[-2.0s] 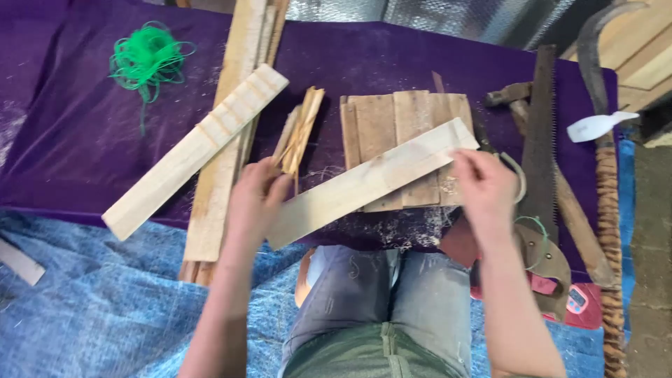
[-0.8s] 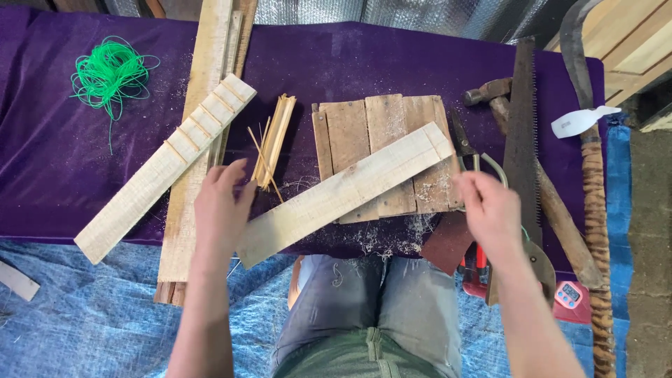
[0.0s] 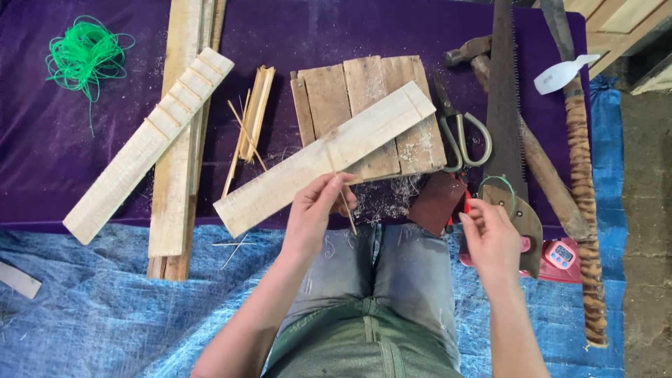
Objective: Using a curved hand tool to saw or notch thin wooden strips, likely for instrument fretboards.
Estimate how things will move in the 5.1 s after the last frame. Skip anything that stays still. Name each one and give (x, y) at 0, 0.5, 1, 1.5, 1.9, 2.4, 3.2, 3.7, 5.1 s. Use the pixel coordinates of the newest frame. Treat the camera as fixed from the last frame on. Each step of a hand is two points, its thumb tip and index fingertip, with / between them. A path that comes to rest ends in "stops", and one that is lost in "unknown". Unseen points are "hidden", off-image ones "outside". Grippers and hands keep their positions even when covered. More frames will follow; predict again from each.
thin bamboo strip: (343, 196) (426, 242) (417, 227) (409, 219) (406, 221) (400, 212) (415, 227) (400, 213) (379, 229)
curved billhook with long wrapped handle: (578, 136) (578, 136) (578, 136) (578, 136) (578, 136) (578, 136) (578, 136) (574, 134) (402, 249)
hand saw with wooden handle: (505, 142) (505, 142) (505, 142) (512, 143) (534, 143) (496, 107) (491, 116) stops
left hand: (338, 178)/(353, 178) (420, 254)/(422, 259) (419, 233)/(425, 236) (407, 230)/(414, 238) (404, 228)/(411, 238) (395, 219)/(396, 226) (416, 242)/(413, 236) (403, 219)/(408, 215) (406, 222)/(397, 244)
right hand: (463, 214)/(470, 203) (539, 199)/(559, 181) (469, 249)/(518, 217) (506, 239)/(531, 205) (541, 221)/(607, 195) (500, 182)/(510, 158) (416, 233)/(417, 232) (553, 129)/(589, 120) (383, 251)/(391, 215)

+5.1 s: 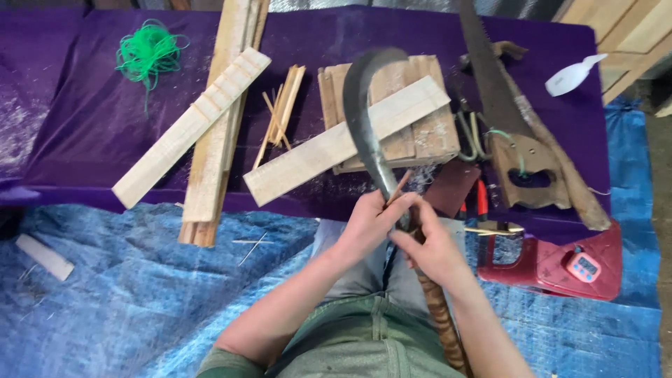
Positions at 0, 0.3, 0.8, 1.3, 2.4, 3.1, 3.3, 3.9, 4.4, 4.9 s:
thin bamboo strip: (391, 197) (348, 166) (378, 160) (388, 170) (399, 157) (402, 160) (402, 161) (397, 161) (384, 180) (348, 204)
curved billhook with long wrapped handle: (414, 233) (475, 228) (421, 246) (395, 261) (394, 261) (395, 261) (395, 261) (396, 258) (434, 260) (530, 244)
left hand: (416, 191)/(407, 212) (347, 154)/(368, 169) (371, 134)/(395, 146) (398, 155)/(417, 147) (404, 145)/(422, 132) (408, 146)/(427, 133) (408, 147)/(427, 133) (400, 150)/(419, 134) (393, 164)/(413, 154) (370, 179)/(394, 166)
right hand: (395, 231)/(405, 198) (488, 240)/(442, 211) (409, 260)/(418, 194) (380, 272)/(396, 204) (376, 264)/(384, 205) (378, 266)/(386, 206) (380, 264)/(384, 207) (383, 262)/(383, 214) (426, 246)/(425, 193) (529, 238)/(542, 190)

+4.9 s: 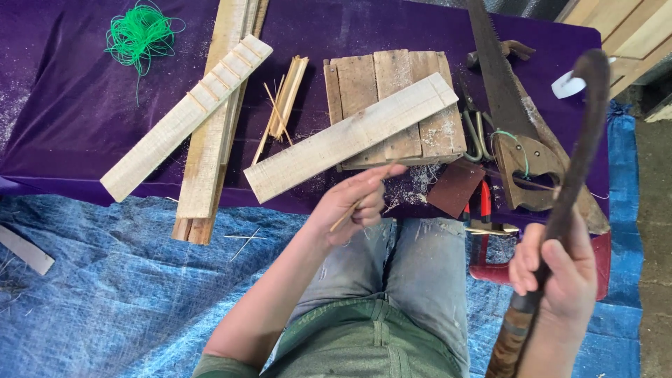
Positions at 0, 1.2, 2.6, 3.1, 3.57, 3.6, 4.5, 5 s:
thin bamboo strip: (355, 206) (381, 187) (401, 205) (387, 188) (382, 187) (382, 186) (366, 195) (358, 193)
curved billhook with long wrapped handle: (546, 252) (426, 248) (437, 245) (400, 258) (396, 256) (395, 256) (433, 255) (446, 249)
left hand: (379, 180)/(402, 168) (382, 195)/(392, 181) (376, 229)/(389, 225) (359, 210)/(382, 205) (358, 203)/(369, 205) (356, 201)/(366, 209) (348, 207)/(358, 205) (332, 209)/(342, 209)
right hand: (542, 245)/(557, 198) (412, 231)/(406, 175) (427, 226)/(416, 183) (380, 250)/(382, 195) (378, 253)/(383, 197) (375, 255)/(379, 199) (416, 239)/(421, 185) (425, 228)/(427, 191)

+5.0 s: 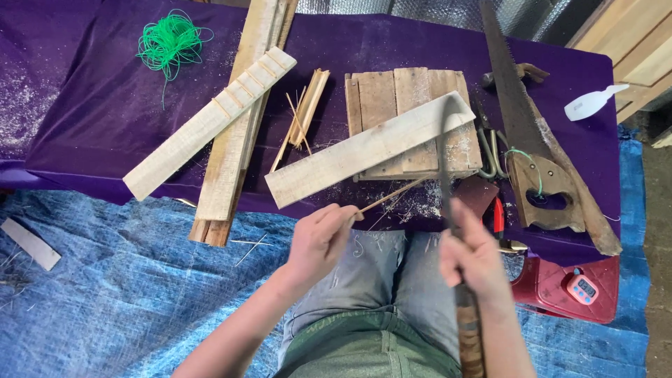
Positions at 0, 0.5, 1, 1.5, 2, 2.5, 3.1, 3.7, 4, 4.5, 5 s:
thin bamboo strip: (376, 204) (376, 200) (385, 205) (394, 210) (401, 213) (407, 219) (391, 216) (399, 220) (385, 204) (346, 188) (395, 216)
curved billhook with long wrapped handle: (460, 262) (415, 271) (450, 266) (428, 263) (431, 264) (437, 258) (460, 265) (428, 264) (434, 265) (478, 274) (439, 271)
left hand: (349, 218)/(359, 218) (349, 212)/(359, 211) (356, 219)/(367, 217) (377, 227)/(390, 224) (392, 236)/(405, 239) (398, 239)/(411, 249) (387, 227)/(400, 231) (396, 233)/(406, 239) (383, 218)/(386, 212) (359, 190)/(353, 185) (385, 231)/(386, 215)
right hand: (439, 241)/(442, 205) (396, 275)/(390, 223) (432, 254)/(423, 196) (409, 248)/(408, 187) (410, 241)/(412, 189) (419, 232)/(424, 180) (452, 231)/(452, 174) (409, 235)/(412, 190) (420, 243)/(418, 194) (482, 257)/(450, 235) (440, 251)/(406, 200)

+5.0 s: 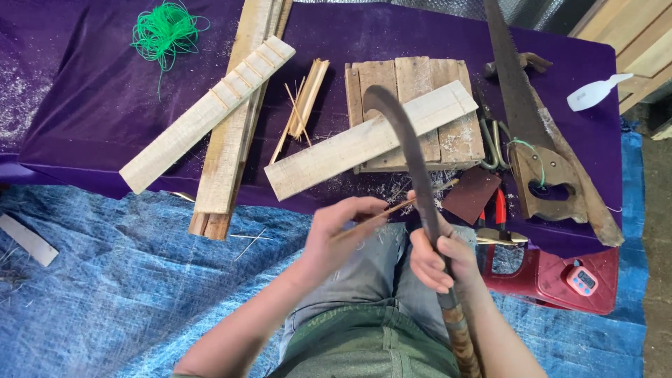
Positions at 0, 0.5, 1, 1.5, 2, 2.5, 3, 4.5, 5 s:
thin bamboo strip: (397, 208) (405, 201) (395, 187) (397, 193) (386, 205) (376, 214) (372, 219) (369, 197) (360, 215)
curved billhook with long wrapped handle: (441, 262) (430, 265) (403, 264) (406, 270) (423, 265) (432, 263) (427, 265) (397, 278) (432, 264)
left hand: (386, 223)/(387, 207) (378, 212)/(382, 226) (366, 198)/(375, 209) (365, 203)/(375, 214) (360, 214)/(360, 230) (353, 221)/(351, 239) (352, 225)/(340, 246) (344, 207)/(335, 223) (340, 219)/(334, 242)
right hand: (443, 242)/(408, 192) (411, 252)/(415, 188) (379, 265)/(392, 198) (380, 269)/(388, 205) (396, 259)/(408, 192) (410, 253)/(420, 195) (402, 255)/(407, 202) (371, 279)/(376, 211) (412, 261)/(418, 197)

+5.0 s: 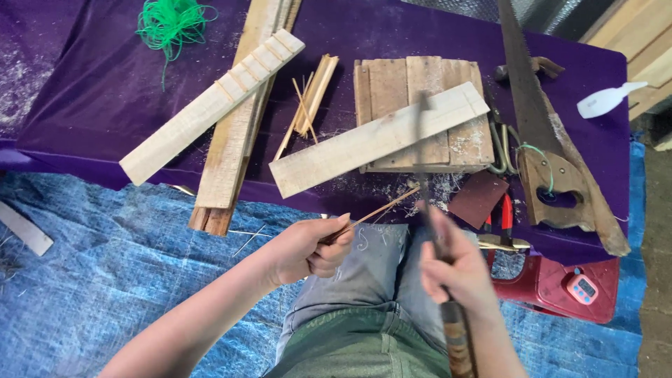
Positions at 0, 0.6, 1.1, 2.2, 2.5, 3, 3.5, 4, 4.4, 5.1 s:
thin bamboo strip: (370, 215) (387, 214) (387, 213) (378, 226) (379, 240) (377, 221) (322, 183) (291, 151) (296, 103) (295, 88)
curved billhook with long wrapped handle: (442, 268) (414, 274) (407, 277) (440, 272) (442, 273) (443, 268) (461, 270) (442, 275) (442, 270) (443, 261)
left hand: (348, 219)/(342, 242) (361, 223)/(363, 243) (363, 224)/(348, 245) (357, 242)/(360, 258) (367, 249)/(367, 267) (364, 238)/(372, 254) (322, 188)/(342, 201) (285, 174)/(297, 166) (292, 108)/(295, 116) (295, 98)/(297, 103)
right hand: (421, 264)/(430, 199) (389, 273)/(395, 203) (381, 280)/(393, 209) (419, 271)/(426, 201) (419, 266)/(426, 201) (428, 256)/(425, 201) (460, 267)/(445, 205) (425, 274)/(418, 209) (433, 269)/(419, 216) (434, 254)/(422, 211)

